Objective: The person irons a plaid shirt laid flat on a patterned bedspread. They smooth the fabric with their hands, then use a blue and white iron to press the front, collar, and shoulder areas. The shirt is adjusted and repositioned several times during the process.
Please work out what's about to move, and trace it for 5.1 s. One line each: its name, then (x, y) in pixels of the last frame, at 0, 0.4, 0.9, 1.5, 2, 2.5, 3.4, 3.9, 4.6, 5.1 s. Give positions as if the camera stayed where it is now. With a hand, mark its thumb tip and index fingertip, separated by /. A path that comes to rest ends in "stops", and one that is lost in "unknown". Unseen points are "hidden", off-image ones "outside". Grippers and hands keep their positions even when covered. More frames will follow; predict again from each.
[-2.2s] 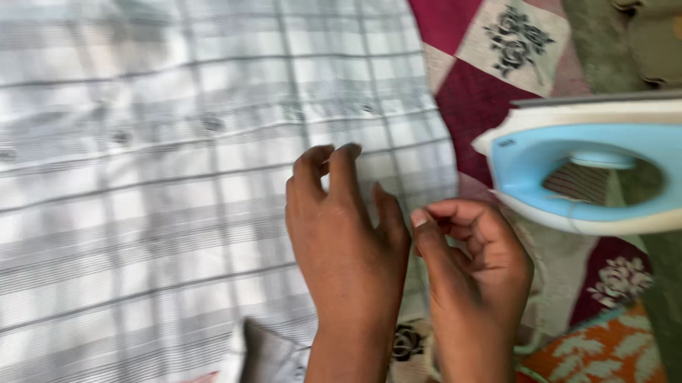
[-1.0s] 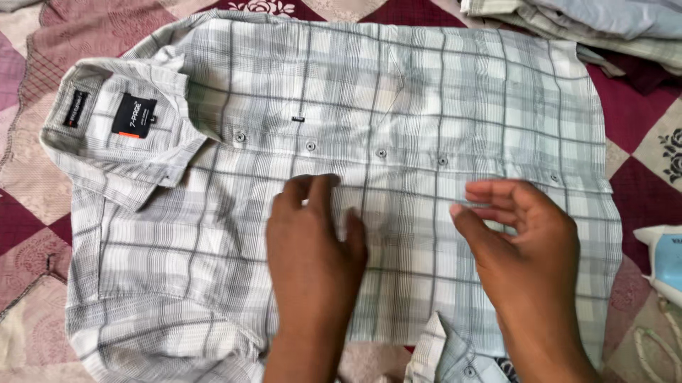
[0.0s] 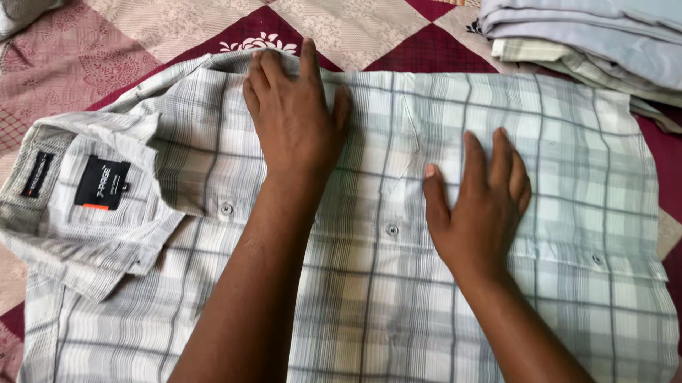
white and grey plaid shirt: (341, 239) (341, 247) (341, 248) (341, 248) (368, 248) (370, 234) (390, 212) (381, 231) (373, 233) (363, 232)
left hand: (339, 91)/(300, 40) (341, 71)/(328, 70) (381, 123)/(371, 97) (413, 94)/(397, 104) (405, 72)/(405, 48) outside (391, 121)/(383, 88) (385, 128)/(391, 96) (405, 114)/(396, 89) (430, 127)/(403, 105)
right hand: (429, 171)/(469, 137) (428, 172)/(463, 139) (428, 178)/(460, 144) (431, 178)/(463, 143) (431, 178)/(464, 146) (428, 177)/(461, 151) (530, 135)/(541, 115) (536, 139)/(562, 118) (437, 118)/(488, 62) (528, 71)/(497, 74)

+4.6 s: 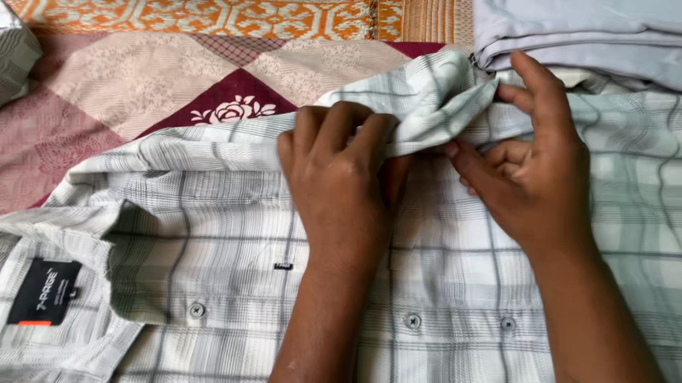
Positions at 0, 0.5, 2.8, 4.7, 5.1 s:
white and grey plaid shirt: (389, 314) (376, 312) (361, 300) (369, 282) (358, 294)
left hand: (411, 152)/(393, 119) (451, 167)/(406, 140) (206, 141)/(232, 108) (155, 116)/(89, 92) (335, 134)/(256, 104)
right hand: (457, 151)/(520, 67) (581, 72)/(529, 84) (669, 119)/(671, 94) (560, 127)/(583, 115) (566, 117)/(581, 115)

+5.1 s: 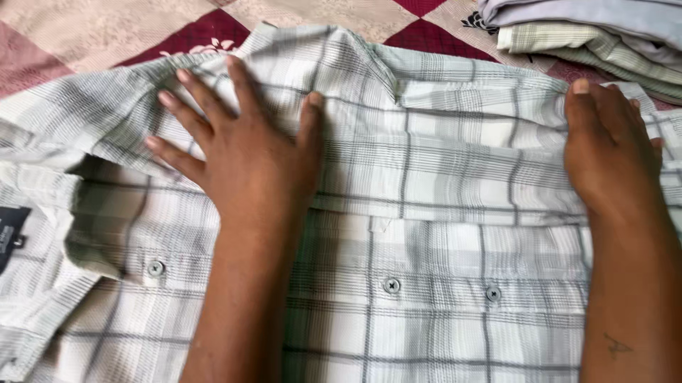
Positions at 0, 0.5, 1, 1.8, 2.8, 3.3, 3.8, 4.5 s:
white and grey plaid shirt: (341, 282) (339, 279) (346, 277) (338, 281) (332, 271) (332, 272) (328, 275) (333, 278)
left hand: (321, 97)/(229, 58) (314, 106)/(221, 63) (320, 101)/(230, 58) (305, 93)/(220, 54) (204, 64)/(171, 35) (237, 64)/(187, 38) (260, 49)/(178, 21) (350, 73)/(276, 16)
right hand: (583, 90)/(598, 91) (612, 103)/(631, 91) (601, 95)/(629, 88) (594, 96)/(630, 82) (457, 120)/(521, 74) (443, 121)/(512, 78) (422, 137)/(485, 85) (417, 139)/(477, 87)

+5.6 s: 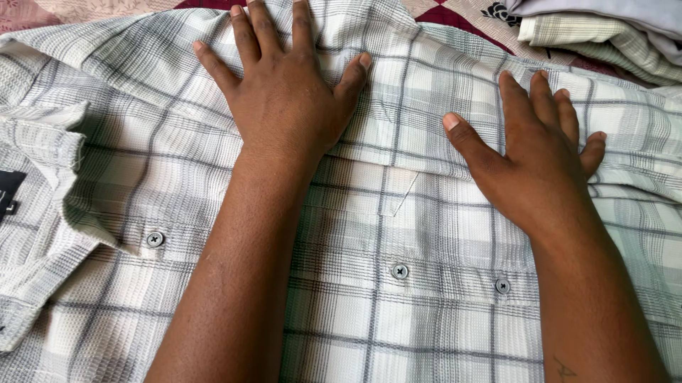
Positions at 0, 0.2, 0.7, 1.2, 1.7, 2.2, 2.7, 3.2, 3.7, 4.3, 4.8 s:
white and grey plaid shirt: (341, 266) (343, 266) (343, 263) (361, 276) (362, 269) (384, 274) (349, 289) (329, 297) stops
left hand: (367, 63)/outside (366, 64)/(295, 1) (318, 45)/(217, 1) (403, 79)/(290, 10) (436, 92)/(353, 19) (435, 112)/(356, 48) (564, 353)/(527, 244) outside outside outside (537, 322)/(512, 177)
right hand: (447, 129)/(509, 81) (446, 128)/(509, 79) (492, 117)/(567, 87) (550, 121)/(654, 111) (545, 112)/(650, 103) (561, 107)/(663, 102) (579, 185)/(675, 139) outside outside outside unknown

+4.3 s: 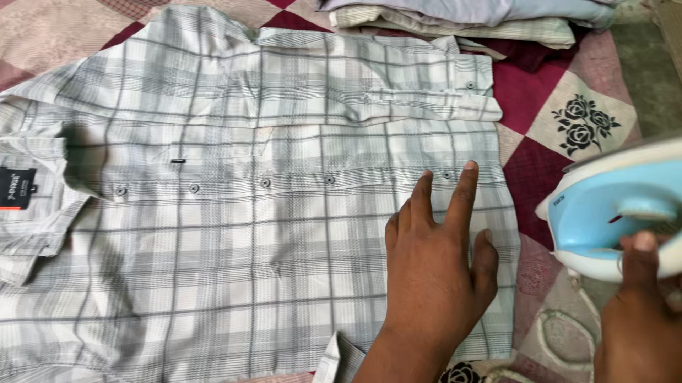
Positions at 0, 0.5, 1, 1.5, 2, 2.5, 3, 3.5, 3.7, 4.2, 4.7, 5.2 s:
blue and white iron: (623, 213) (280, 98) (158, 64) (180, 71) (222, 36) (229, 50) (251, 33) (255, 61) (276, 42) (257, 70) (290, 25) (285, 29)
left hand: (483, 238)/(466, 164) (290, 169)/(252, 107) (169, 132)/(123, 99) (169, 134)/(123, 99) (176, 135)/(145, 97) (188, 150)/(157, 102) (193, 152)/(165, 104) (188, 148)/(163, 104) (189, 146)/(164, 101) (196, 155)/(172, 100) (195, 151)/(171, 98) (190, 148)/(174, 97)
right hand: (640, 243)/(635, 242) (410, 123)/(432, 106) (200, 65)/(184, 19) (191, 65)/(177, 35) (308, 80)/(288, 53) (264, 72)/(240, 46) (325, 98)/(307, 71) (282, 81)/(256, 58) (327, 86)/(306, 63) (270, 81)/(244, 54) (357, 83)/(336, 55) (347, 85)/(325, 56)

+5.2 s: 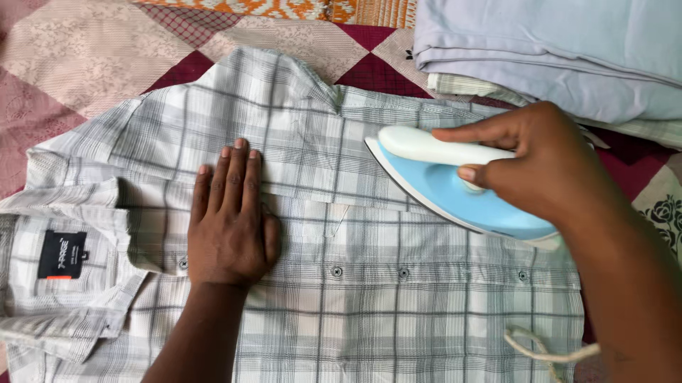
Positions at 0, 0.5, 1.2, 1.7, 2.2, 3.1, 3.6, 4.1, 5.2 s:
blue and white iron: (460, 181) (507, 180) (444, 174) (285, 155) (183, 151) (158, 143) (240, 139) (298, 157) (510, 149)
left hand: (264, 209)/(249, 147) (259, 206)/(245, 146) (245, 200)/(181, 163) (235, 200)/(178, 183) (228, 200)/(176, 187) (226, 201)/(185, 195) (225, 198)/(184, 187) (227, 198)/(177, 169) (248, 201)/(235, 151)
right hand: (458, 174)/(437, 133) (514, 178)/(492, 137) (447, 182)/(427, 140) (288, 156)/(261, 120) (188, 150)/(147, 118) (164, 134)/(123, 108) (232, 131)/(208, 93) (299, 149)/(272, 107) (513, 145)/(496, 112)

